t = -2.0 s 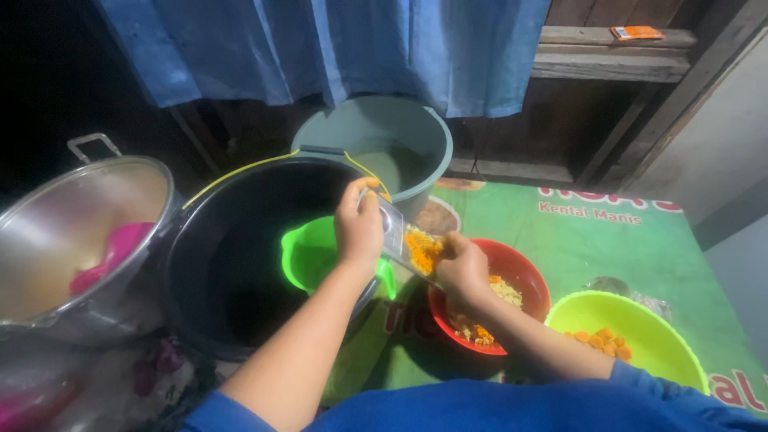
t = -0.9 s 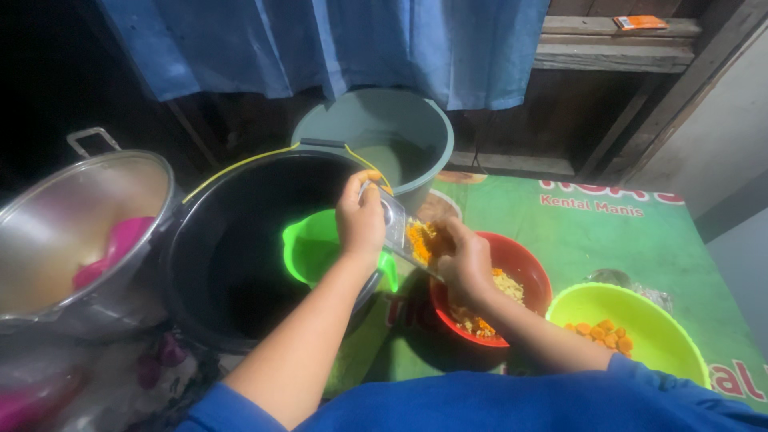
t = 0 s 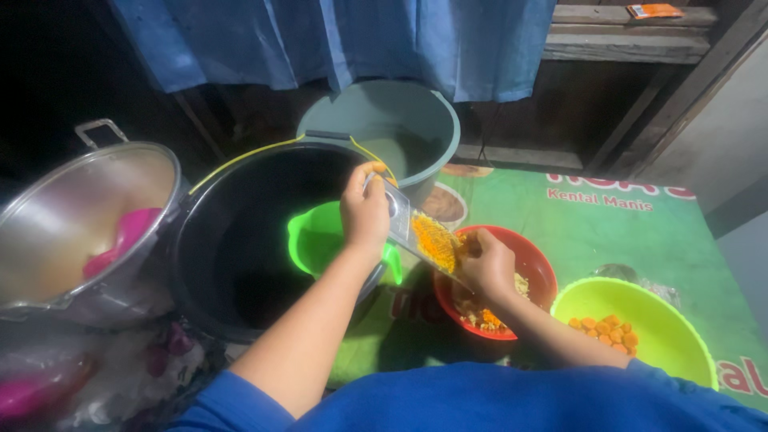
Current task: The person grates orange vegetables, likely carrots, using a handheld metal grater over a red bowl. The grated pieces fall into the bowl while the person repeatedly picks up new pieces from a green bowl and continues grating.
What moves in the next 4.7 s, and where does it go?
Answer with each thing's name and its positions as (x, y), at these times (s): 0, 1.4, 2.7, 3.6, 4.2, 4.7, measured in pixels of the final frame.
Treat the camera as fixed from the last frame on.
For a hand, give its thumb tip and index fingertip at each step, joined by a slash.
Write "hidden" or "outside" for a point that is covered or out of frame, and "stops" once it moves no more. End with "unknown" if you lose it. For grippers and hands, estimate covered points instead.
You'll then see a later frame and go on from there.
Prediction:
small orange vegetable piece: (460, 246) (467, 252) (477, 257) hidden hidden hidden
right hand: (462, 252)/(468, 242) (466, 266)/(464, 256) (473, 271)/(483, 248) (572, 288)/(572, 282) (580, 307)/(590, 307) (451, 246)/(451, 239)

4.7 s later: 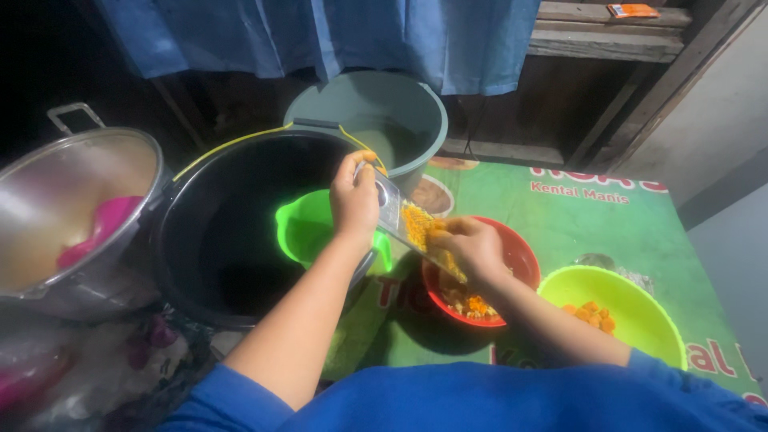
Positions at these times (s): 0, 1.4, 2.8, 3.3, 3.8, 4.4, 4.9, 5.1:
small orange vegetable piece: (432, 230) (435, 232) (461, 255) (457, 254) (450, 245) (424, 234) (415, 226) (455, 243)
right hand: (440, 239)/(440, 232) (438, 237)/(438, 234) (458, 257)/(456, 253) (456, 258)/(455, 254) (451, 248)/(448, 245) (430, 239)/(428, 230) (428, 233)/(426, 222) (457, 247)/(455, 240)

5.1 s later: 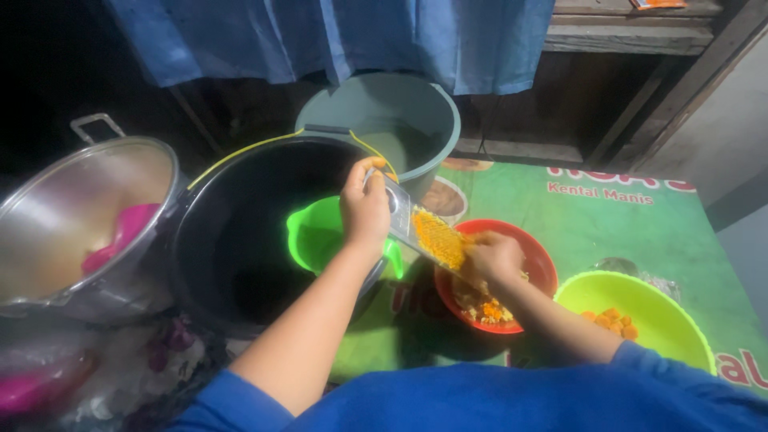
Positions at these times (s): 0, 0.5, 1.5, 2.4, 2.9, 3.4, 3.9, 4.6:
small orange vegetable piece: (467, 245) (460, 241) (465, 239) (440, 242) (441, 241) (487, 261) (446, 240) (482, 260)
right hand: (469, 249)/(468, 242) (462, 239)/(461, 233) (467, 248)/(466, 242) (451, 252)/(448, 244) (448, 254)/(449, 246) (486, 270)/(485, 260) (457, 249)/(456, 240) (474, 264)/(475, 256)

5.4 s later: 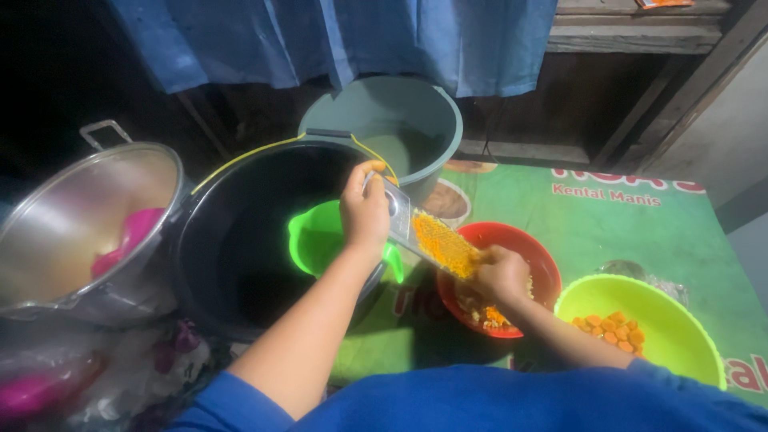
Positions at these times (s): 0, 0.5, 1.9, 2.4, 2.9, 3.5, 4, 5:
small orange vegetable piece: (475, 259) (489, 266) (480, 264) (479, 264) (476, 259) (452, 244) (444, 242) (465, 250)
right hand: (476, 270)/(472, 256) (481, 275)/(481, 269) (474, 271)/(475, 266) (476, 264)/(475, 263) (476, 260)/(477, 254) (465, 259)/(458, 251) (456, 256)/(452, 247) (465, 264)/(461, 254)

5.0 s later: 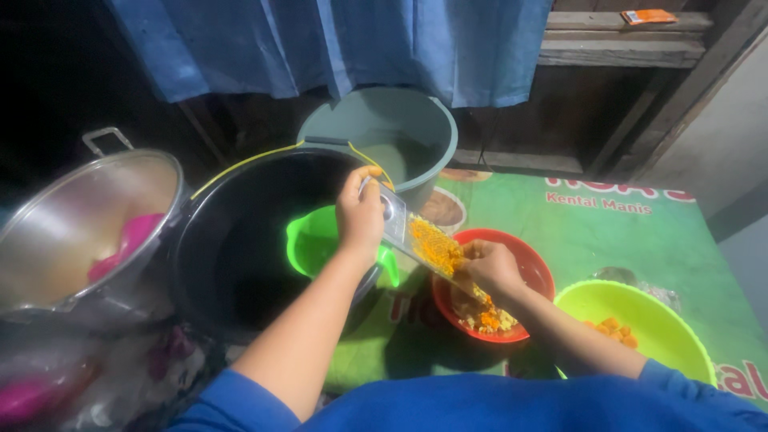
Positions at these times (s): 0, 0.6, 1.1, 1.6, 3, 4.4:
small orange vegetable piece: (461, 254) (442, 244) (435, 240) (442, 243) (437, 242) (462, 257)
right hand: (460, 268)/(457, 258) (452, 253)/(451, 243) (447, 255)/(448, 238) (452, 259)/(452, 242) (442, 261)/(444, 239) (452, 266)/(461, 244)

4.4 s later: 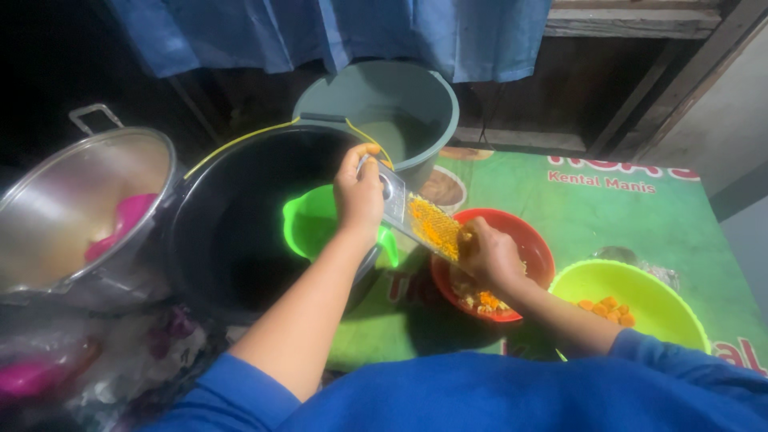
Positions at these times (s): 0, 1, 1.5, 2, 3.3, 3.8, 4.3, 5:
small orange vegetable piece: (463, 236) (463, 237) (451, 225) (464, 231) (465, 233) (455, 225) stops

